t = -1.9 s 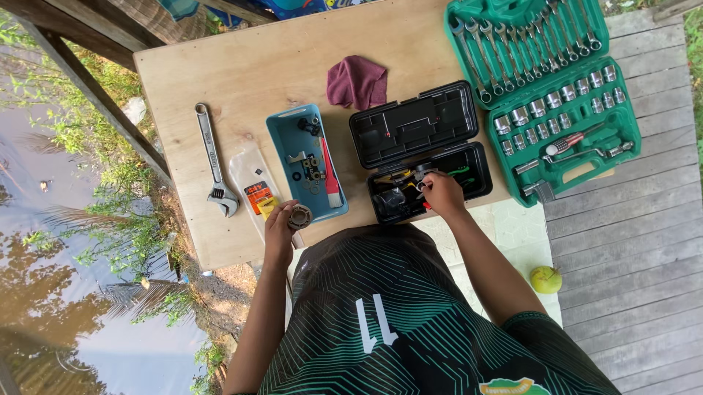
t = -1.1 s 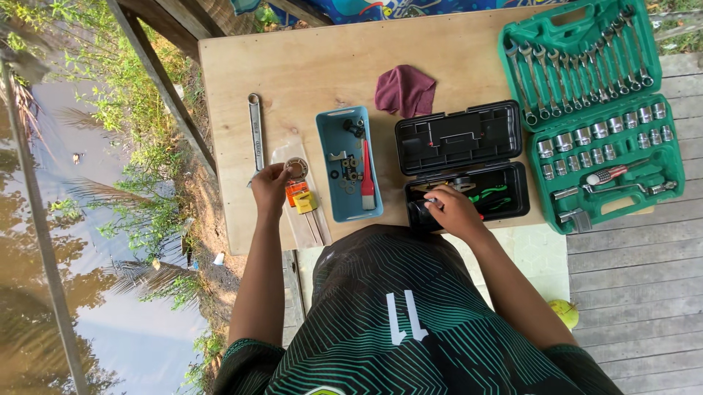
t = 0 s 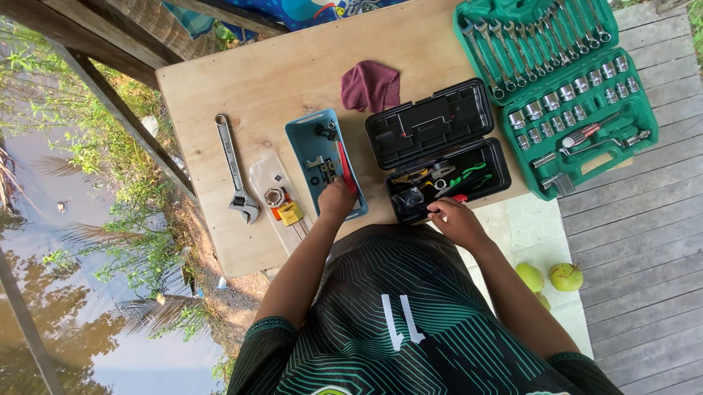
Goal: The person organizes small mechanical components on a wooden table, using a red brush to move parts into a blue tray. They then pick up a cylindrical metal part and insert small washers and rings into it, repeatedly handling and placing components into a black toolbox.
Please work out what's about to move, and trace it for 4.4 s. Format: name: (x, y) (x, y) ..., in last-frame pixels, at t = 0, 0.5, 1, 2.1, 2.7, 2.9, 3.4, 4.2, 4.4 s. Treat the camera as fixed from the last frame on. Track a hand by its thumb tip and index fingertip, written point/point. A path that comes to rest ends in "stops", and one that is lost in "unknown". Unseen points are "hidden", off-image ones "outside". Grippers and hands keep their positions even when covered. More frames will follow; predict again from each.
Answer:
red brush: (347, 173) (337, 171) (381, 169) (393, 139) stops
left hand: (355, 193)/(339, 184) (342, 189)/(335, 186) (382, 194)/(380, 186) (309, 213)/(310, 211) (316, 209)/(317, 206) (321, 205)/(323, 201) (329, 204)/(332, 203) (336, 186)/(333, 175) (342, 175)/(338, 167)
right hand: (429, 215)/(429, 209) (441, 214)/(438, 207) (410, 201)/(405, 187) (411, 149)/(411, 142) (412, 151)/(417, 136) (414, 151)/(419, 136) (406, 165)/(406, 150) (394, 182)/(390, 174) (401, 183)/(397, 175)

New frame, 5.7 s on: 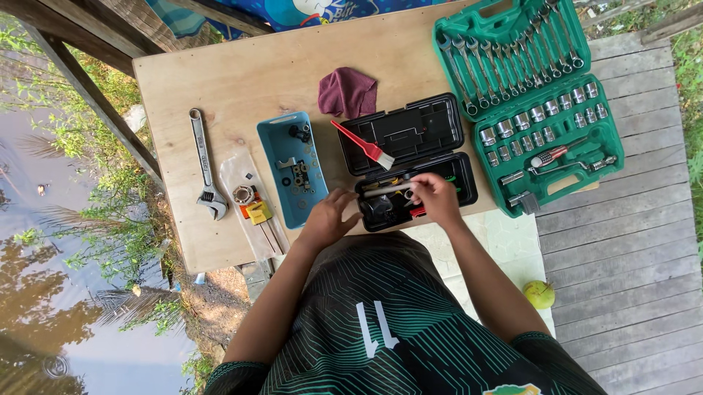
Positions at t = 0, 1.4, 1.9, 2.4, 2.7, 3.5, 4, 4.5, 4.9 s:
black mechanical parts: (300, 133) (300, 133) (300, 133) (300, 133) (306, 135) (326, 172) (342, 200) (335, 223) (312, 233)
left hand: (359, 215)/(355, 196) (305, 212)/(304, 203) (304, 173)/(302, 158) (307, 157)/(307, 145) (305, 138)/(299, 139) (327, 177)/(327, 177) (352, 196)/(356, 188) (343, 219)/(348, 215) (303, 226)/(314, 219)
right hand: (414, 185)/(411, 181) (402, 190)/(406, 179) (433, 206)/(430, 196) (424, 214)/(420, 204) (438, 215)/(436, 204) (395, 200)/(395, 178) (372, 204)/(370, 193) (338, 245)/(332, 227) (307, 255)/(307, 220)

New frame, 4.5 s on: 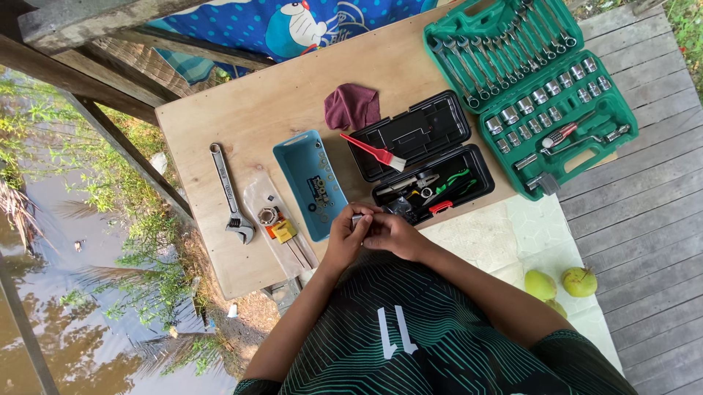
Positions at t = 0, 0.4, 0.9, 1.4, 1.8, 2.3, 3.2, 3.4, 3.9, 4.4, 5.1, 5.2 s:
black mechanical parts: (360, 222) (338, 235) (350, 240) (368, 230) (391, 228) (421, 216) (452, 179) (465, 166) (470, 143) (466, 146) hidden hidden
left hand: (367, 215)/(371, 212) (331, 226)/(340, 218) (358, 244)/(356, 219) (365, 236)/(369, 231) (394, 240)/(388, 229) (421, 231)/(415, 211) (454, 199)/(438, 181) (462, 199)/(442, 179) (459, 204)/(438, 189) (453, 208)/(433, 197) (451, 212)/(430, 203) (451, 214)/(429, 204)
right hand: (366, 242)/(357, 226) (338, 253)/(334, 221) (359, 255)/(353, 230) (369, 237)/(367, 222) (399, 237)/(394, 220) (426, 227)/(419, 214) (457, 193)/(449, 180) (468, 178)/(460, 164) (464, 160)/(461, 160) (469, 158)/(458, 151) (457, 163)/(445, 158) (452, 165)/(445, 164)

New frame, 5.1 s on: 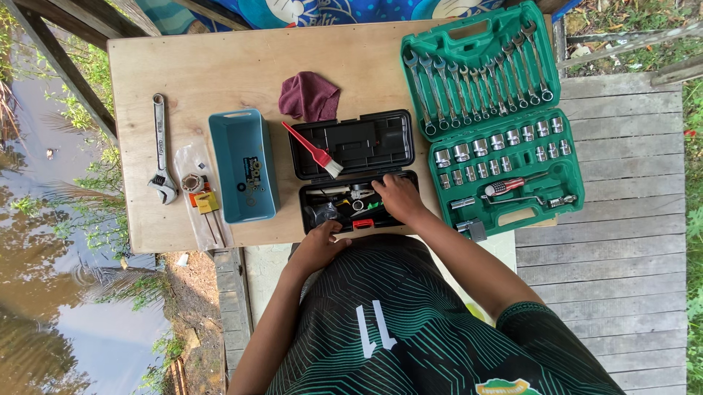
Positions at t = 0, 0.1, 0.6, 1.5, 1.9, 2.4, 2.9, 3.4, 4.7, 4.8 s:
small metal nuts and washers: (253, 171) (253, 171) (253, 171) (244, 171) (235, 179) (227, 196) (231, 186) (237, 189) (260, 218) (261, 216)
left hand: (351, 242)/(339, 226) (349, 244)/(337, 227) (318, 239)/(309, 227) (254, 182)/(253, 180) (246, 190)/(246, 185) (241, 199)/(240, 197) (237, 194)/(238, 191) (243, 198)/(244, 199) (262, 227)/(265, 212) (256, 225)/(263, 203)
right hand: (386, 192)/(377, 183) (384, 191)/(379, 189) (376, 199)/(374, 189) (341, 237)/(339, 228) (331, 230)/(330, 224) (292, 223)/(291, 215) (305, 228)/(305, 222) (309, 227)/(309, 221) (289, 192)/(263, 208) (288, 189)/(271, 201)

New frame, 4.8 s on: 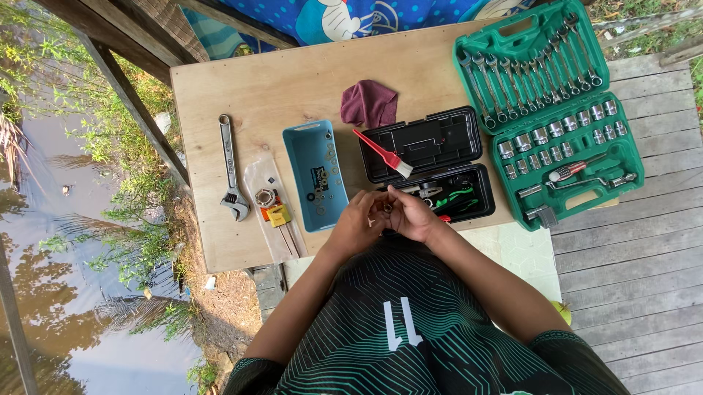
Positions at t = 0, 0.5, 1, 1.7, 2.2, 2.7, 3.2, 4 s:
small metal nuts and washers: (381, 208) (387, 208) (423, 201) (438, 206) (437, 195) (433, 191) (390, 201) (393, 220)
left hand: (381, 217)/(386, 196) (389, 214)/(391, 188) (331, 162)/(331, 142) (324, 146)/(322, 141) (329, 157)/(329, 157) (324, 172)/(320, 164) (380, 206)/(382, 195) (387, 219)/(397, 207)
right hand: (392, 183)/(374, 197) (396, 185)/(386, 193) (453, 179)/(416, 185) (481, 191)/(435, 188) (478, 175)/(427, 176) (440, 195)/(423, 175) (408, 204)/(396, 201) (412, 216)/(407, 212)

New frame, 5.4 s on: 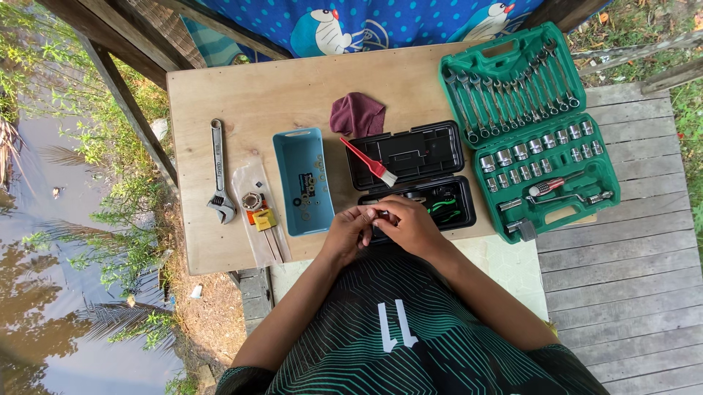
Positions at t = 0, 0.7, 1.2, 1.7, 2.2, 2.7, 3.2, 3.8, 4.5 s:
small metal nuts and washers: (375, 213) (378, 209) (370, 208) (365, 205) (367, 205) (372, 210) (383, 211) (406, 205) (413, 202)
left hand: (371, 208)/(377, 215) (372, 205)/(375, 217) (361, 201)/(370, 206) (354, 199)/(365, 207) (357, 199)/(371, 205) (364, 205)/(374, 213) (375, 206)/(386, 211) (399, 201)/(412, 209) (409, 196)/(417, 207)
right hand: (375, 221)/(370, 204) (377, 216)/(377, 190) (370, 220)/(373, 190) (369, 229)/(360, 222) (378, 209)/(377, 202) (372, 219)/(376, 209) (381, 219)/(387, 210) (413, 213)/(415, 208) (415, 217)/(418, 211)

